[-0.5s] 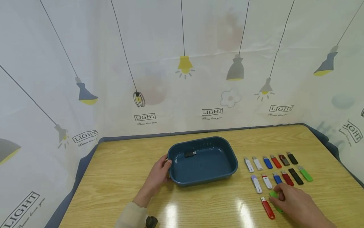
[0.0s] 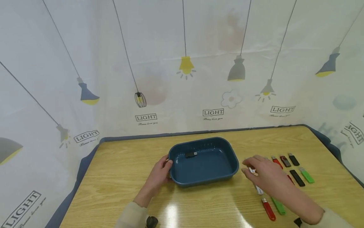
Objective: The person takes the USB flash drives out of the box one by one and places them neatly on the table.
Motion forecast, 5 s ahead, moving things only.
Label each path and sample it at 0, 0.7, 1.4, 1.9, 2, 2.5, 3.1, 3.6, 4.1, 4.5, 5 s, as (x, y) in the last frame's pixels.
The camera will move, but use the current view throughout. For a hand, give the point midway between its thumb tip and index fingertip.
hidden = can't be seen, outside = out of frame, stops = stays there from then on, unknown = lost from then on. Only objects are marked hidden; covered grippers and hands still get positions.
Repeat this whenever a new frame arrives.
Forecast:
black USB flash drive: (191, 155) (191, 155) (193, 156) (195, 156) (195, 157) (196, 156) (196, 154) (212, 149) (233, 152) (250, 162) (274, 182)
right hand: (239, 167) (191, 157) (188, 159) (192, 160) (193, 158) (195, 158) (197, 157) (209, 150) (229, 153) (245, 162) (267, 181)

